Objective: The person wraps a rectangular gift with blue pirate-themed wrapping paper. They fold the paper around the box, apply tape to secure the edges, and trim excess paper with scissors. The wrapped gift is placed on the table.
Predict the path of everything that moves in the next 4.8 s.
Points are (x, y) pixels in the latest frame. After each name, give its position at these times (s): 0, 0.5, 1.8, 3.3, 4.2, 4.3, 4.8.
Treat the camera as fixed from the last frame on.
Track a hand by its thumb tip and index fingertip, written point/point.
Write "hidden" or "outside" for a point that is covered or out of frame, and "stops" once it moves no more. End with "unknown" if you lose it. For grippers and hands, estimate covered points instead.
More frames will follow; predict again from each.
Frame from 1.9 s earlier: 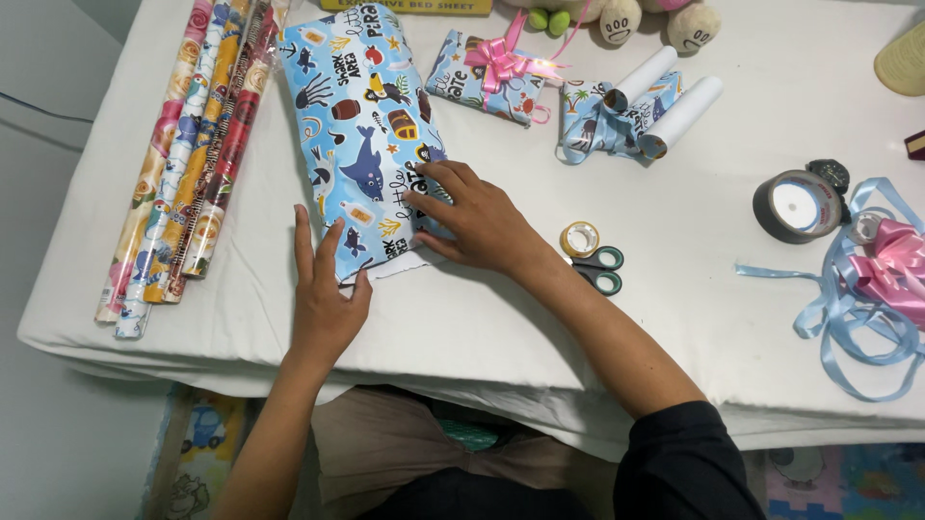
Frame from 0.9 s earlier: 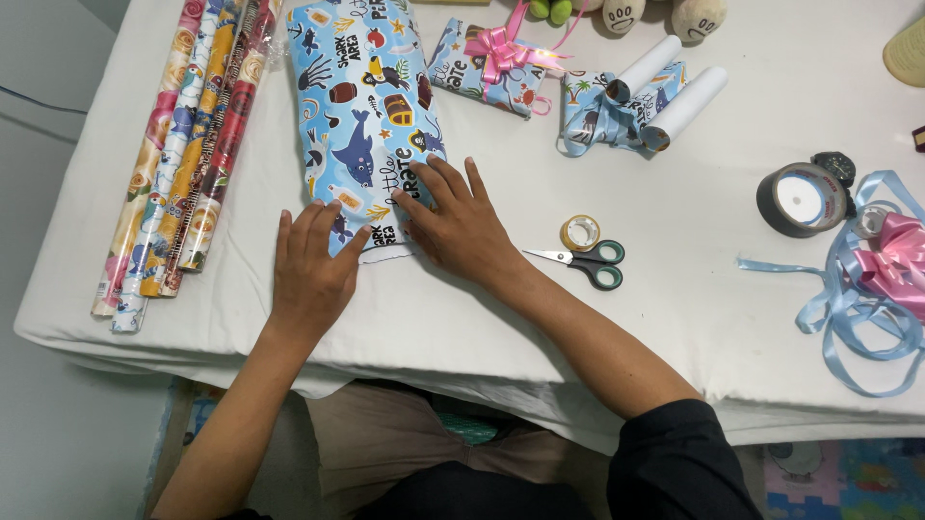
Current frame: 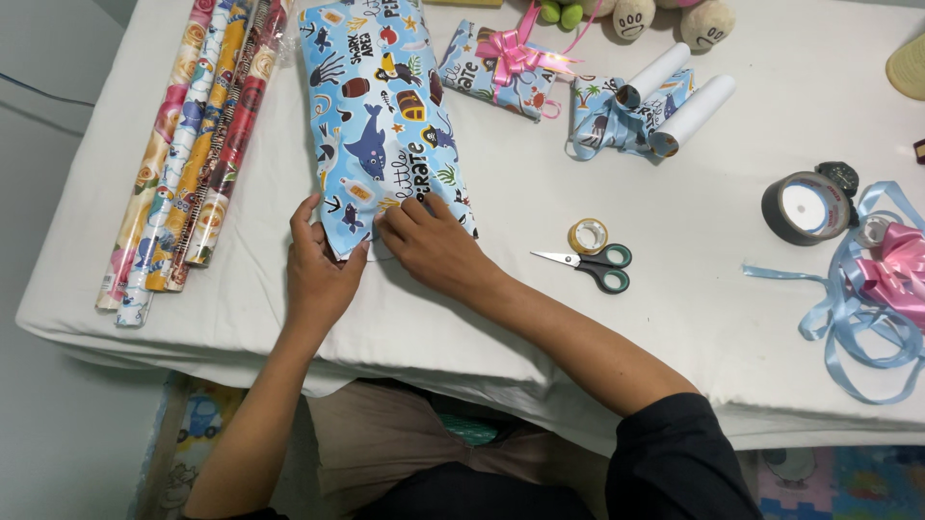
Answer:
large gift in blue pirate wrapping paper: (384, 118) (380, 113) (377, 119) (361, 109) (337, 113) stops
left hand: (363, 245)/(314, 194) (347, 238)/(311, 196) (346, 239)/(316, 202) (337, 214)/(314, 210) (343, 223)/(313, 217) (345, 223)/(314, 215) (333, 217)/(313, 218)
right hand: (396, 240)/(383, 216) (370, 246)/(352, 211) (347, 219)/(331, 172) (421, 195)/(403, 149) (426, 185)/(434, 162) (423, 181)/(435, 172) (415, 190)/(419, 167)

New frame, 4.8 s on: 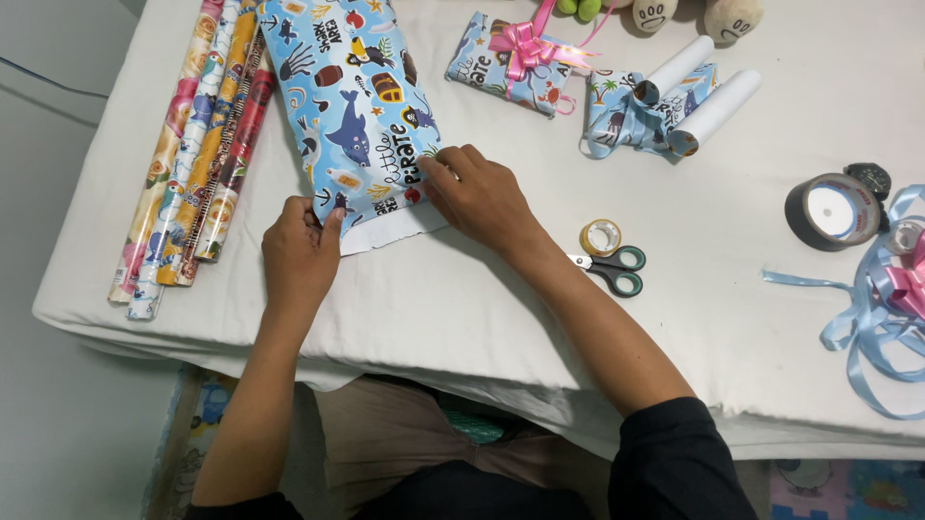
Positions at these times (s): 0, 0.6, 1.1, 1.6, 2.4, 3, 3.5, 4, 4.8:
left hand: (340, 214)/(321, 216) (330, 208)/(318, 236) (339, 221)/(320, 231) (344, 217)/(325, 231) (353, 223)/(337, 230) (347, 227)/(331, 241) (355, 234)/(314, 217) (350, 217)/(312, 188) (400, 194)/(333, 131)
right hand: (424, 189)/(428, 166) (441, 176)/(453, 178) (444, 186)/(458, 183) (445, 184)/(463, 187) (452, 184)/(463, 182) (448, 201)/(469, 201) (457, 201)/(466, 206) (455, 198)/(463, 207) (447, 193)/(465, 201)

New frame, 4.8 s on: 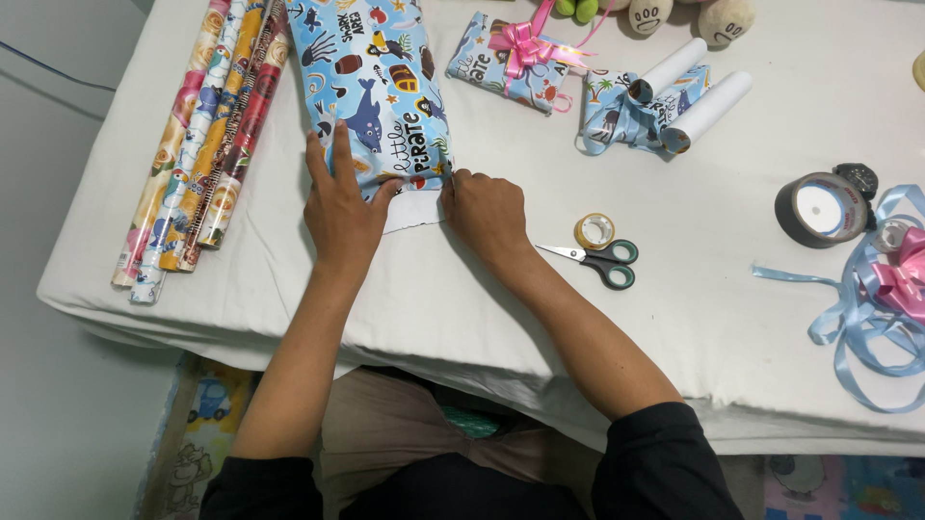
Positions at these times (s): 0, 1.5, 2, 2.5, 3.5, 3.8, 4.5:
large gift in blue pirate wrapping paper: (367, 95) (375, 86) (393, 149) (431, 197) (420, 210) (418, 213) (419, 226)
left hand: (401, 185)/(338, 122) (358, 8)/outside (354, 100)/(314, 98) (379, 163)/(338, 160) (343, 200)/(316, 207) (327, 190)/(332, 179) (321, 214)/(340, 204)
right hand: (447, 185)/(464, 193) (442, 159)/(418, 123) (475, 205)/(465, 167) (497, 260)/(504, 256) (507, 301)/(527, 251) (539, 227)/(529, 207) (537, 202)/(540, 182)

